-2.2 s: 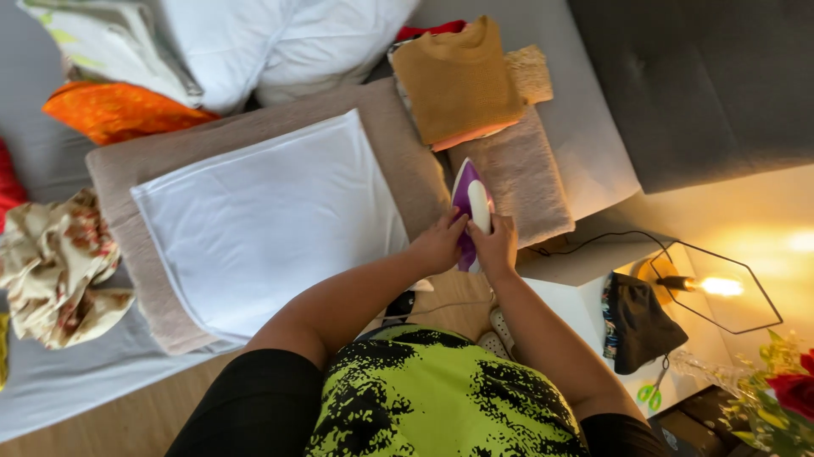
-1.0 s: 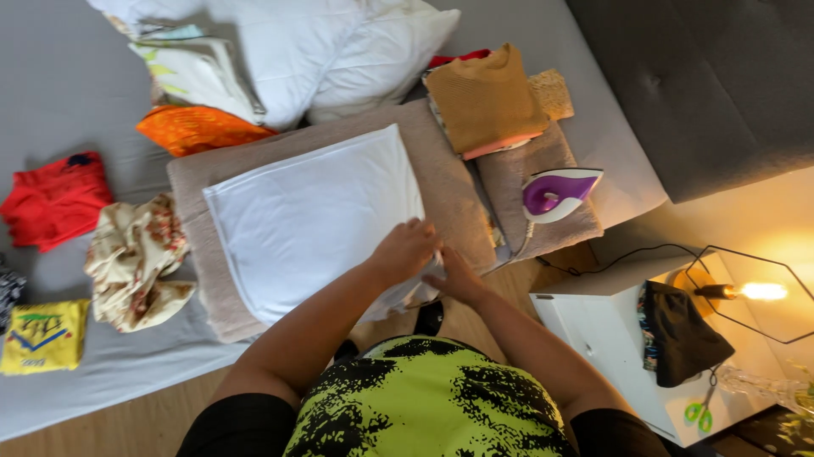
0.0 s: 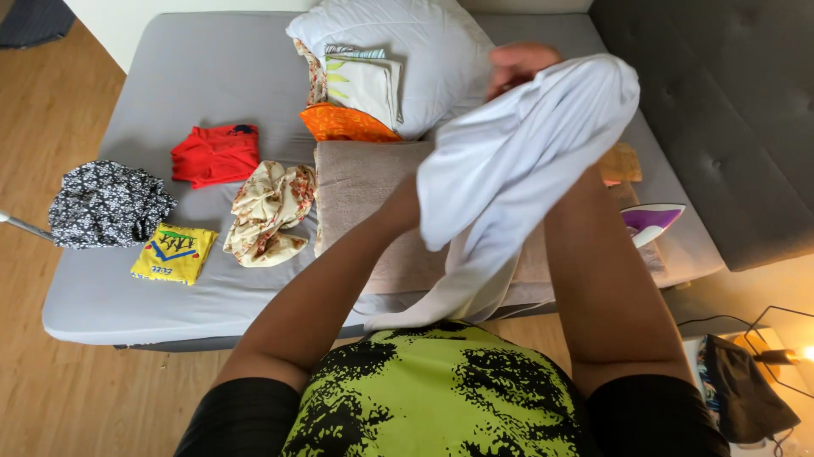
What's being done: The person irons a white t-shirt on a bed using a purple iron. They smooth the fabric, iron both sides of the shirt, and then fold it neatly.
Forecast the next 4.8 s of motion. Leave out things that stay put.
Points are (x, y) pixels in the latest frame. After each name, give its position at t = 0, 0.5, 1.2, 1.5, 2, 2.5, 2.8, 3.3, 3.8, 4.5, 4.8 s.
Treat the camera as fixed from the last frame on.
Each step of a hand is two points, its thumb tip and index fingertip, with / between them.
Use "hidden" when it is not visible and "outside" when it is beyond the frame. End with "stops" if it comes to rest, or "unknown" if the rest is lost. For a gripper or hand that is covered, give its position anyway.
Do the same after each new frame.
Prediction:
purple and white iron: (649, 222) (649, 222) (649, 222) (649, 222) (649, 222) (649, 222) (649, 222) (649, 222) (649, 222) (649, 222) (610, 216)
white t-shirt: (515, 171) (560, 147) (501, 188) (524, 214) (425, 212) (406, 206) (419, 213) (424, 209) (415, 201) stops
left hand: (423, 158)/(418, 130) (405, 127)/(342, 89) (380, 115)/(387, 100) (393, 184)/(413, 154) (365, 159)/(347, 129) (383, 235)/(381, 219) (335, 221)/(309, 212) (308, 218)/(301, 207) (436, 219)/(443, 197) (586, 249)/(587, 217) (570, 262)/(562, 249)
right hand: (551, 54)/(545, 29) (661, 118)/(668, 74) (701, 131)/(697, 96) (703, 187)/(678, 161) (528, 157)/(521, 161) (421, 240)/(414, 223) (385, 255)/(374, 244) (382, 253)/(377, 242) (427, 228)/(434, 197) (596, 251)/(613, 219) (593, 258)/(607, 224)

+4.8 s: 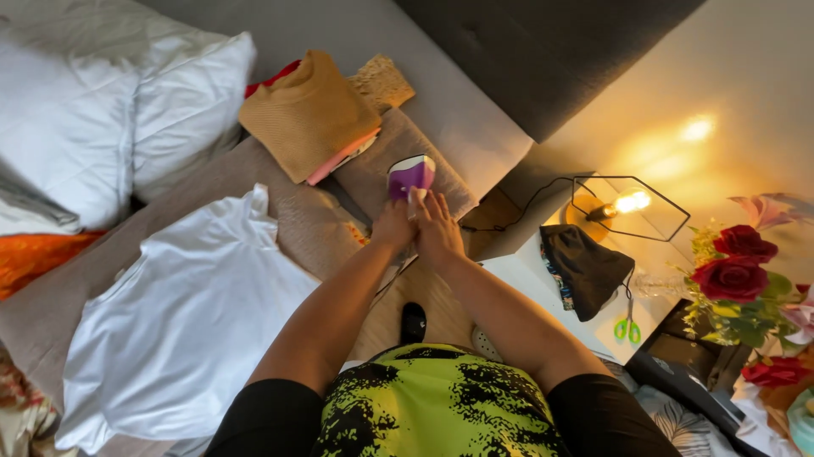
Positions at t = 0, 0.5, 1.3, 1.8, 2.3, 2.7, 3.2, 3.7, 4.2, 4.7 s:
purple and white iron: (411, 179) (420, 183) (229, 327) (188, 321) (120, 339) (107, 340) (103, 362) (82, 388) (129, 350) (173, 322)
white t-shirt: (184, 324) (184, 324) (184, 324) (184, 324) (184, 324) (168, 325) (181, 311) (191, 309) (150, 328) (150, 328)
left hand: (416, 222)/(404, 208) (423, 221)/(414, 207) (234, 316)/(233, 307) (184, 334)/(180, 315) (111, 341)/(114, 332) (93, 336)/(100, 323) (114, 343)/(109, 331) (102, 346)/(108, 345) (113, 327)/(109, 309) (183, 326)/(173, 298)
right hand: (418, 234)/(412, 190) (410, 244)/(431, 195) (204, 353)/(207, 305) (166, 332)/(162, 298) (96, 344)/(105, 306) (89, 350)/(96, 311) (84, 372)/(85, 333) (65, 400)/(66, 360) (108, 360)/(114, 319) (148, 327)/(164, 292)

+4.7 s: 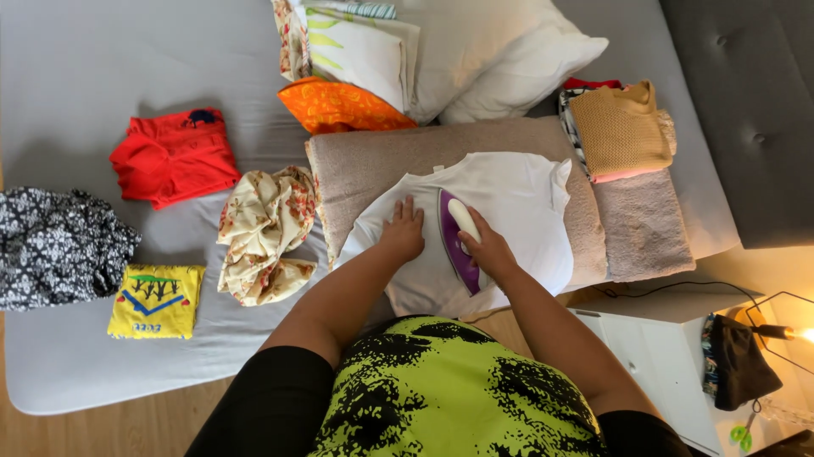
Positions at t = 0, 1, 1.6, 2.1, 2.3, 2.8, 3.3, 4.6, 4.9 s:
purple and white iron: (459, 236) (484, 222) (513, 212) (517, 225) (493, 250) (474, 210) (442, 214) (400, 218) (408, 239)
left hand: (418, 238)/(417, 211) (452, 230)/(454, 204) (472, 222)/(462, 191) (445, 220)/(424, 193) (437, 222)/(418, 194) (409, 247)/(405, 211) (390, 240)/(386, 206) (382, 245)/(378, 213) (383, 248)/(374, 213)
right hand: (460, 232)/(469, 210) (487, 218)/(492, 194) (518, 208)/(522, 185) (516, 221)/(521, 196) (495, 247)/(496, 221) (470, 204)/(482, 182) (440, 208)/(452, 188) (398, 218)/(408, 190) (404, 241)/(410, 211)

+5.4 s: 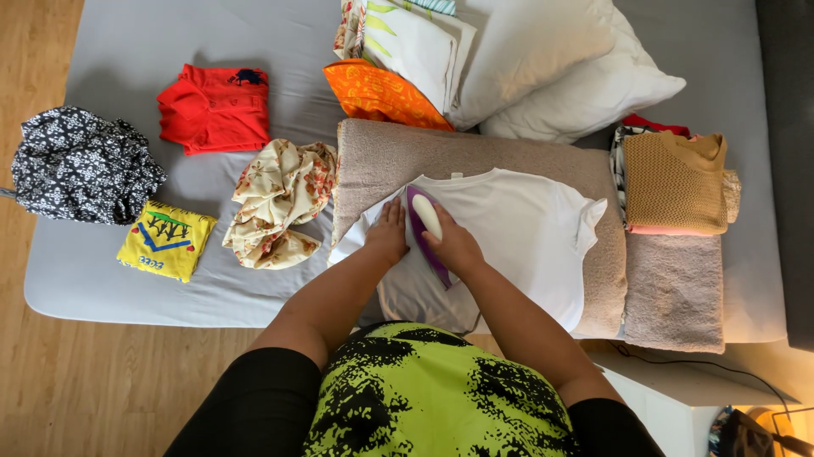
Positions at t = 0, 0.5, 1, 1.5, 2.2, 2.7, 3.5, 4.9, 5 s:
purple and white iron: (427, 231) (460, 248) (521, 249) (559, 239) (563, 260) (481, 269) (397, 249) (486, 246) (536, 250)
left hand: (405, 245)/(401, 208) (420, 244)/(423, 214) (474, 250)/(481, 220) (496, 239)/(500, 212) (500, 259)/(515, 241) (439, 241)/(453, 218) (382, 249)/(387, 220) (459, 221)/(464, 198) (501, 232)/(503, 214)
right hand: (423, 233)/(436, 204) (454, 247)/(469, 221) (509, 247)/(524, 227) (535, 235)/(547, 217) (545, 257)/(561, 245) (469, 268)/(486, 246) (402, 249)/(423, 226) (475, 249)/(490, 240) (515, 255)/(529, 247)

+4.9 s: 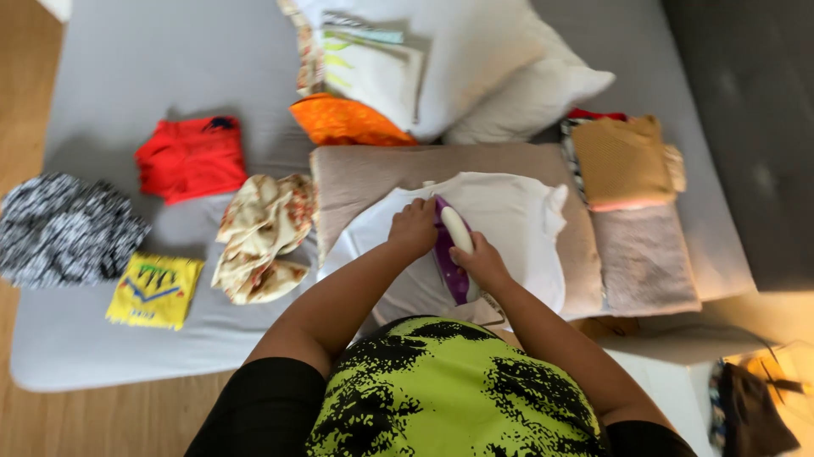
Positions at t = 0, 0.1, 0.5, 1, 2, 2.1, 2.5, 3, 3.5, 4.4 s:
purple and white iron: (453, 244) (495, 239) (613, 250) (682, 256) (693, 250) stops
white t-shirt: (452, 248) (452, 248) (452, 248) (452, 248) (446, 262) (456, 270) (542, 276) (565, 286) outside (503, 247)
left hand: (430, 227)/(430, 205) (470, 231)/(469, 214) (588, 282)/(587, 274) (643, 290)/(656, 265) (554, 291)/(539, 287) (560, 243)/(586, 238) (598, 274)/(604, 200) (636, 245)/(650, 221) (813, 396)/(776, 387) (396, 174)/(385, 149)
right hand: (448, 251)/(462, 240) (487, 249)/(500, 240) (592, 282)/(609, 268) (632, 277)/(652, 274) (546, 306)/(543, 292) (535, 308)/(535, 293) (609, 227)/(606, 221) (615, 287)/(605, 269) outside (591, 175)/(625, 132)

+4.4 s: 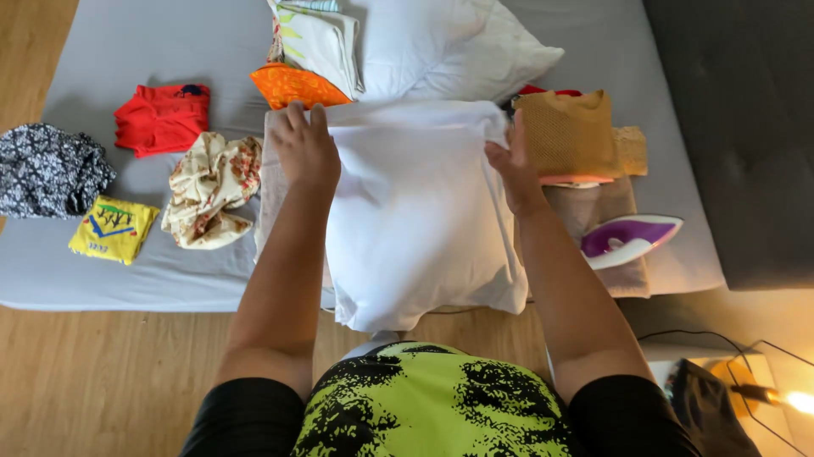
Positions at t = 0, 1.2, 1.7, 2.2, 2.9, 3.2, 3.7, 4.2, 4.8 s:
white t-shirt: (420, 209) (414, 214) (431, 204) (425, 205) (428, 208) (428, 208) (446, 200) (430, 194) (411, 192)
left hand: (327, 139)/(315, 115) (458, 171)/(462, 160) (477, 156)/(489, 141) (443, 158)/(444, 131) (394, 251)/(405, 227) (386, 244)/(396, 220) (357, 179)/(358, 164) (342, 166)/(342, 153) (392, 245)/(418, 236)
right hand: (487, 141)/(521, 107) (490, 247)/(493, 242) (512, 232)/(520, 234) (440, 218)/(445, 194) (403, 287)/(407, 266) (376, 283)/(379, 265) (355, 243)/(363, 239) (316, 246)/(322, 236) (381, 260)/(398, 242)

